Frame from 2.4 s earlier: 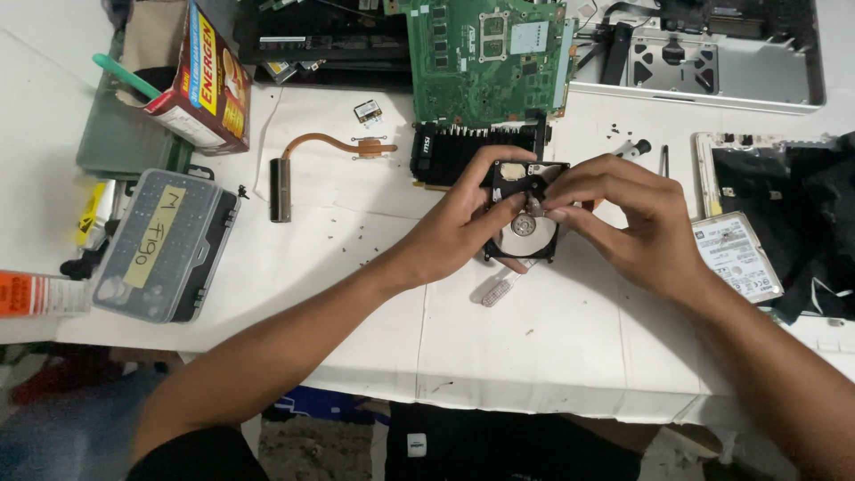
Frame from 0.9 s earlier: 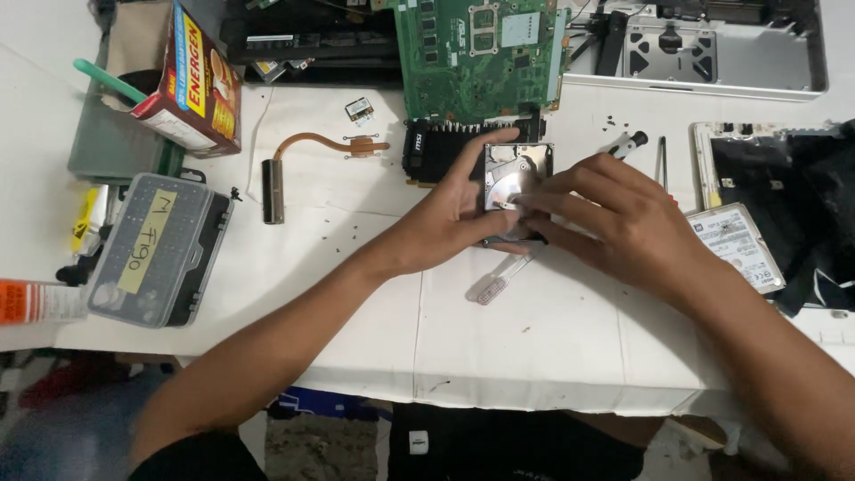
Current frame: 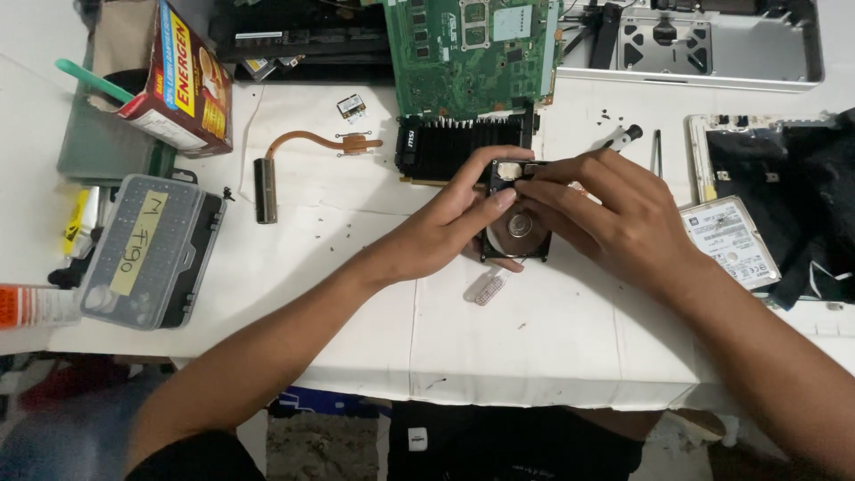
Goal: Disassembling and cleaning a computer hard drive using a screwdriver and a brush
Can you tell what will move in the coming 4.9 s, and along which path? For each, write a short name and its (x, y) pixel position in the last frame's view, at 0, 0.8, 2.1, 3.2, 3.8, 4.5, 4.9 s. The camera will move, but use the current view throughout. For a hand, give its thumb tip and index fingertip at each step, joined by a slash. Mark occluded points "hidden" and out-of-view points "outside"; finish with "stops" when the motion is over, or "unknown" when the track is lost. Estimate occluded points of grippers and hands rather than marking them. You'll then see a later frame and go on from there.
open black hard drive with exposed platter: (517, 210) (514, 202) (520, 204) (529, 188) (500, 212) (488, 216) (485, 212)
left hand: (512, 198)/(533, 157) (507, 187)/(530, 153) (509, 190)/(527, 149) (504, 209)/(509, 151) (493, 182)/(516, 129) (495, 187)/(493, 171) (490, 172)/(506, 143)
right hand: (531, 203)/(526, 182) (542, 195)/(571, 155) (562, 180)/(562, 150) (556, 187)/(547, 134) (531, 236)/(522, 210) (538, 229)/(527, 209) (539, 219)/(540, 219)

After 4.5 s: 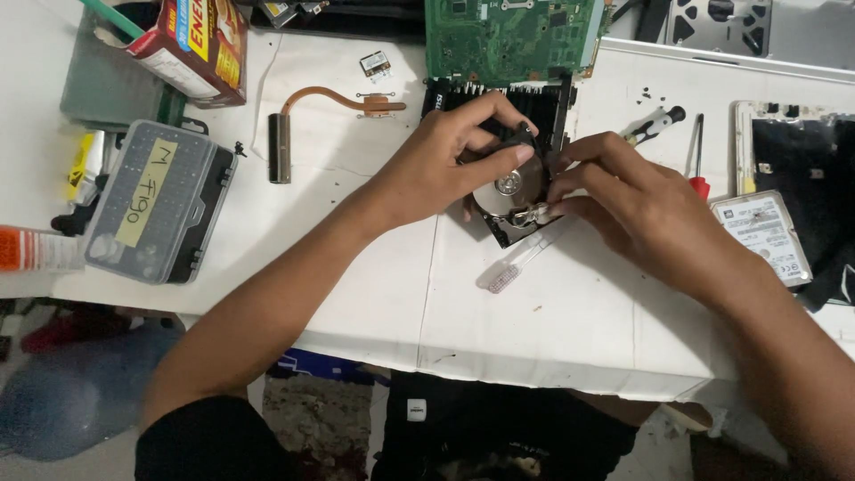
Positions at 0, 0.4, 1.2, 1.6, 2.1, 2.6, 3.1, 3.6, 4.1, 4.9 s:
open black hard drive with exposed platter: (514, 188) (510, 184) (504, 201) (506, 204) (507, 202) (509, 187) (521, 178) (517, 168) (508, 166) (507, 175)
left hand: (526, 157)/(523, 140) (521, 140)/(539, 111) (528, 164)/(540, 146) (532, 170)/(542, 151) (530, 166)/(538, 152) (525, 143)/(537, 120) (529, 137)/(550, 105) (521, 127)/(542, 98) (514, 125)/(534, 90) (516, 132)/(537, 108)
right hand: (563, 208)/(554, 184) (567, 196)/(569, 195) (547, 212)/(527, 218) (539, 219)/(522, 221) (543, 218)/(520, 212) (549, 201)/(530, 203) (554, 199)/(548, 183) (571, 182)/(551, 175) (553, 192)/(556, 184) (555, 204)/(552, 197)

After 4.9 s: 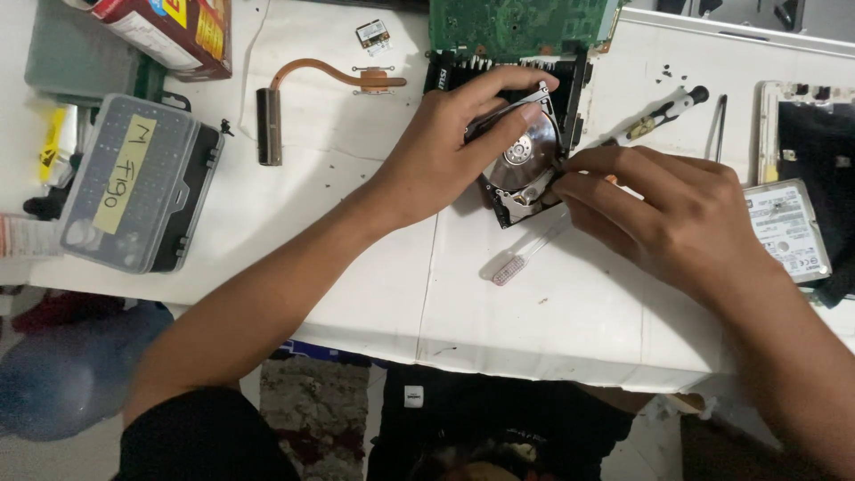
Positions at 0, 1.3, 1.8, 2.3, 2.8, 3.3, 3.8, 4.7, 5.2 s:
left hand: (532, 112)/(555, 85) (533, 117)/(557, 89) (532, 115)/(555, 89) (525, 106)/(550, 81) (522, 97)/(545, 75) (527, 111)/(552, 94) (526, 114)/(551, 95) (516, 104)/(543, 89) (519, 105)/(543, 90)
right hand: (568, 191)/(566, 183) (568, 195)/(564, 195) (565, 197)/(561, 192) (569, 187)/(556, 176) (561, 190)/(567, 178) (558, 198)/(558, 191) (557, 200)/(552, 196) (569, 185)/(541, 181) (572, 191)/(544, 190)

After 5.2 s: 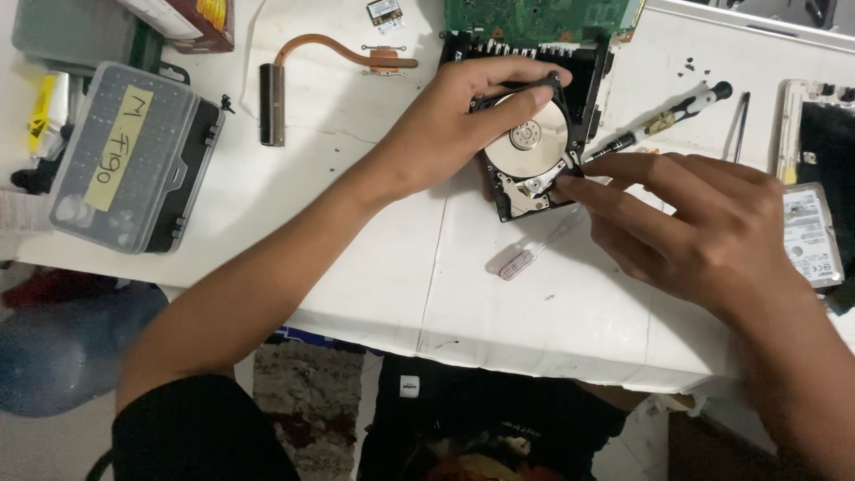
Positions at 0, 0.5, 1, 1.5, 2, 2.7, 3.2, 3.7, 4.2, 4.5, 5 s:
open black hard drive with exposed platter: (529, 150) (534, 160) (536, 159) (535, 168) (537, 167) (534, 158) stops
left hand: (546, 94)/(569, 79) (556, 108)/(580, 89) (557, 108)/(582, 82) (558, 122)/(586, 99) (559, 117)/(585, 91) (555, 104)/(583, 83) (556, 103)/(585, 72) (561, 111)/(592, 68) (560, 111)/(591, 74) (561, 112)/(592, 74) (555, 105)/(584, 70)
right hand: (593, 187)/(565, 185) (588, 183)/(561, 171) (580, 187)/(565, 178) (582, 188)/(558, 188) (594, 187)/(562, 193) (579, 197)/(573, 189) (612, 180)/(575, 180) (633, 175)/(580, 179) (631, 171)/(583, 180) (635, 170)/(569, 174) (625, 170)/(580, 171)

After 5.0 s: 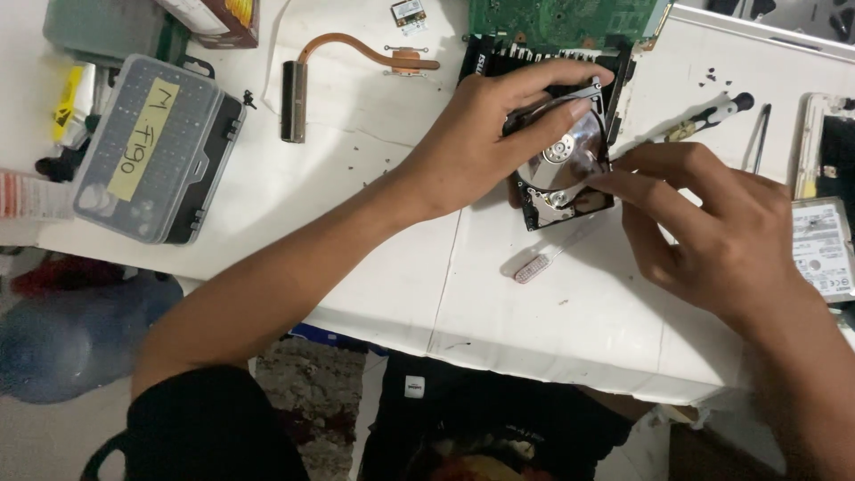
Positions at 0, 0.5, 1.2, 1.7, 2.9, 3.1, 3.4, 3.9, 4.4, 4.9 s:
open black hard drive with exposed platter: (560, 158) (567, 155) (637, 118) (631, 120) stops
left hand: (581, 108)/(610, 74) (587, 107)/(619, 70) (620, 171)/(614, 147) (613, 187)/(593, 150) (612, 187)/(589, 152) (613, 188)/(594, 149) (613, 188)/(586, 152) (609, 191)/(582, 153) (610, 191)/(594, 148) (613, 182)/(601, 150)
right hand: (645, 175)/(600, 175) (640, 168)/(666, 141) (651, 164)/(647, 138) (662, 160)/(647, 139) (658, 167)/(653, 140) (663, 159)/(651, 139) (664, 161)/(649, 141) (657, 160)/(653, 142) (654, 162)/(649, 144) (645, 173)/(649, 145)

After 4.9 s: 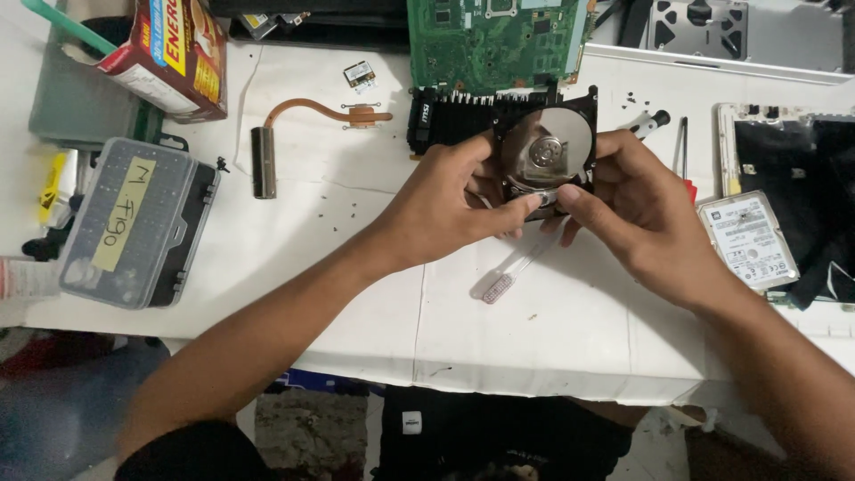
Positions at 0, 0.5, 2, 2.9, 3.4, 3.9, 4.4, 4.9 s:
open black hard drive with exposed platter: (546, 156) (551, 151) (547, 159) (549, 158) (559, 152) (559, 153) (567, 163) (565, 272)
left hand: (539, 207)/(528, 180) (528, 185)/(540, 167) (539, 205)/(535, 166) (540, 206)/(541, 172) (533, 196)/(522, 192) (534, 197)/(505, 196) (540, 212)/(521, 194) (532, 227)/(547, 223)
right hand: (567, 196)/(567, 171) (582, 184)/(566, 157) (578, 181)/(566, 163) (562, 196)/(563, 165) (583, 175)/(575, 158) (562, 196)/(572, 153) (562, 206)/(612, 171) (601, 252)/(612, 248)

